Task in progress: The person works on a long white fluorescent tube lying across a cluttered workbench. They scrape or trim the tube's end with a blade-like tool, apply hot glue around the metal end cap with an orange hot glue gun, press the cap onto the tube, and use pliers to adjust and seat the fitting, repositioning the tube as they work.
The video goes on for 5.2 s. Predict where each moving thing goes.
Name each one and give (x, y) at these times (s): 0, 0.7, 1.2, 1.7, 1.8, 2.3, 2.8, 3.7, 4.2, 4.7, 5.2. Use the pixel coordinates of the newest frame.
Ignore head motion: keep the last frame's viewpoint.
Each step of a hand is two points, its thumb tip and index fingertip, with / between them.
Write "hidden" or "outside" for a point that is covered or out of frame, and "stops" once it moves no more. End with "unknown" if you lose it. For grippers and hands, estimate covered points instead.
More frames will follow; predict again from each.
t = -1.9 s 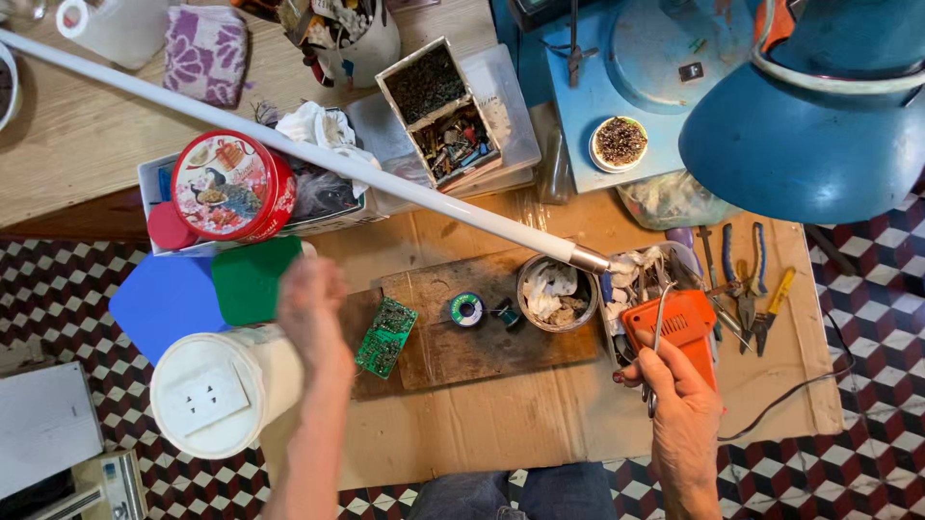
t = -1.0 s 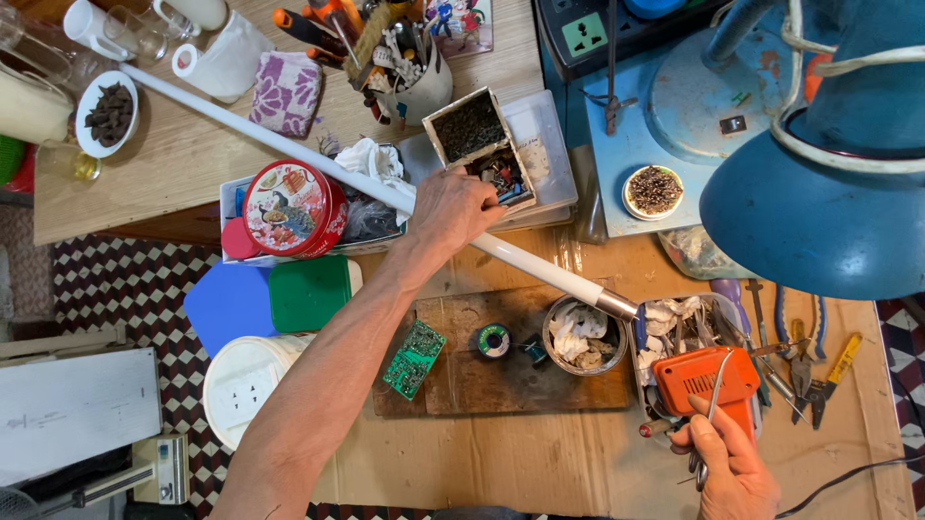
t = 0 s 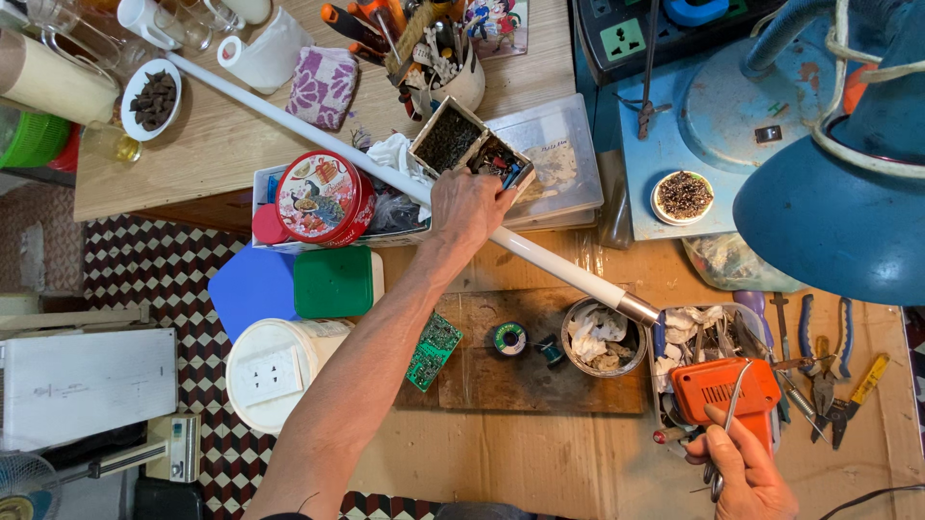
curved metal forceps: (727, 423) (698, 417) (654, 393) (639, 393) (638, 391) (640, 389) (631, 384) (628, 378) stops
left hand: (523, 187)/(501, 199) (586, 355)/(582, 360) (606, 318)/(614, 315) (613, 307)/(622, 305) (613, 307)/(623, 304) (608, 302)/(615, 304) (597, 298)/(608, 301) (597, 299)/(611, 296) (597, 298)/(611, 299) (597, 298)/(610, 299) (617, 356)/(622, 351)
right hand: (714, 431)/(714, 412) (687, 430)/(683, 407) (642, 407)/(647, 384) (628, 409)/(635, 385) (627, 409)/(635, 384) (627, 405)/(635, 381) (621, 399)/(626, 374) (618, 392)/(619, 367) (617, 393)/(619, 367) (614, 390)/(616, 364) (612, 388)/(613, 362)

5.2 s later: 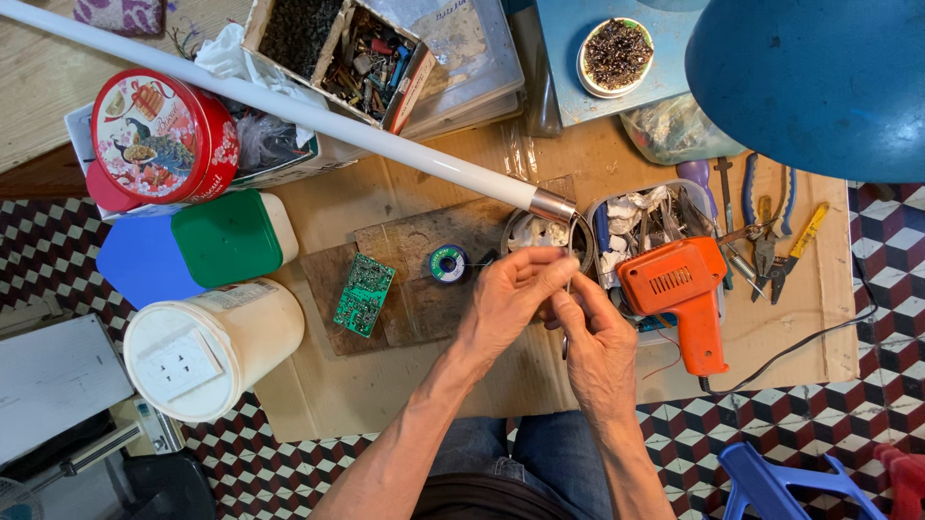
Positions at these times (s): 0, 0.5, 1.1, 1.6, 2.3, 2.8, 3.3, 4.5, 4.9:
long white tube with metal end cap: (276, 105) (276, 105) (276, 105) (276, 105) (261, 99) (257, 98) stops
curved metal forceps: (568, 285) (564, 280) (540, 323) (506, 291) (496, 308) stops
left hand: (560, 263)/(567, 254) (564, 287)/(572, 281) (537, 331)/(536, 314) (505, 302)/(504, 287) (526, 219)/(539, 185) (522, 227)/(528, 189) (523, 220)/(520, 181) (525, 238)/(525, 192) (525, 234)/(525, 191)
right hand: (559, 297)/(558, 267) (554, 312)/(598, 265) (662, 337)/(714, 309) (668, 325)/(721, 295) (655, 322)/(709, 285) (659, 322)/(717, 292) (576, 211)/(544, 196) (567, 217)/(545, 210) (569, 218)/(545, 209)

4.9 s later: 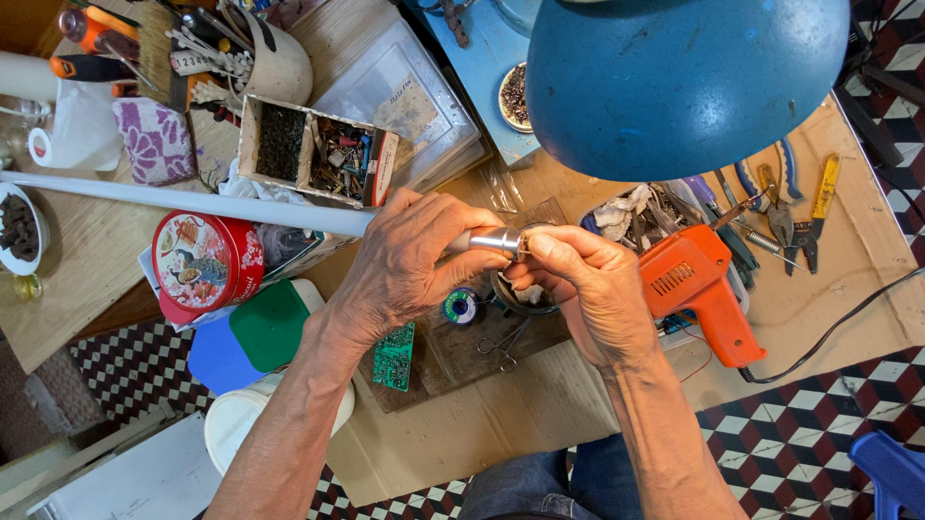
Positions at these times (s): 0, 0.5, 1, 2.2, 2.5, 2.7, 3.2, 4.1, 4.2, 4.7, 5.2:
long white tube with metal end cap: (263, 212) (263, 212) (264, 209) (282, 209) (284, 210) (284, 212) (287, 211) (285, 211) (284, 210) (286, 210) (279, 197)
orange soldering gun: (691, 279) (691, 279) (691, 279) (691, 279) (691, 279) (686, 282) (813, 253) (770, 184) stops
thin flat metal file: hidden hidden hidden hidden hidden hidden hidden hidden (640, 251) (630, 289) (582, 220)
left hand: (502, 269)/(492, 230) (503, 263)/(495, 230) (501, 228)/(495, 222) (513, 259)/(509, 230) (512, 260)/(509, 231) (513, 261)/(512, 230) (514, 262)/(516, 228) (543, 266)/(539, 233) (549, 262)/(544, 229) (563, 255)/(551, 222) (557, 234)/(556, 194)
right hand: (544, 243)/(522, 240) (545, 245)/(524, 242) (548, 246)/(523, 246) (772, 259)/(777, 247) (742, 271)/(753, 262) (684, 326)/(730, 285) (785, 304)/(892, 264) (629, 261)/(643, 248) (642, 259)/(649, 249) (630, 306)/(628, 293) (569, 261)/(577, 216)

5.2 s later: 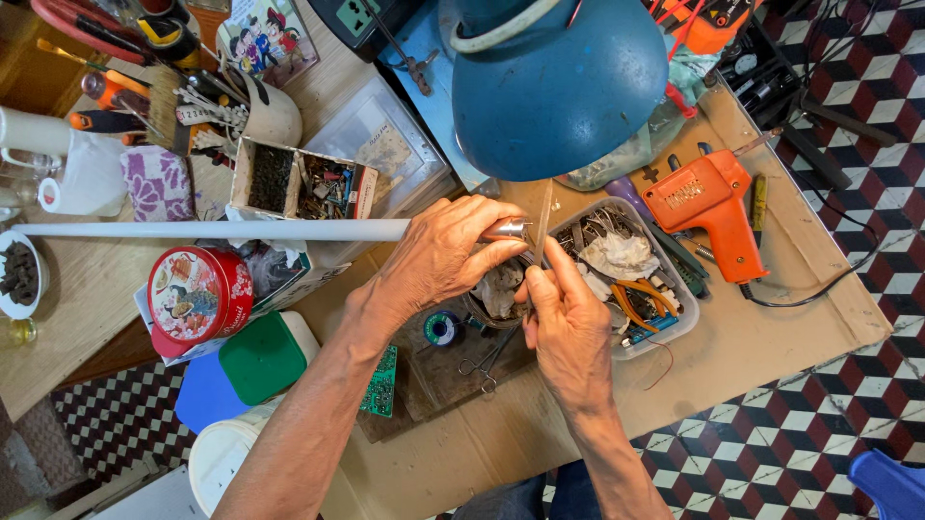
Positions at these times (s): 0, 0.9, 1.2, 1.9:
thin flat metal file: (542, 238) (539, 267) (540, 269) (542, 250)
right hand: (531, 275)/(538, 236) (542, 291)/(539, 249) (542, 294)/(539, 253) (544, 278)/(542, 239)

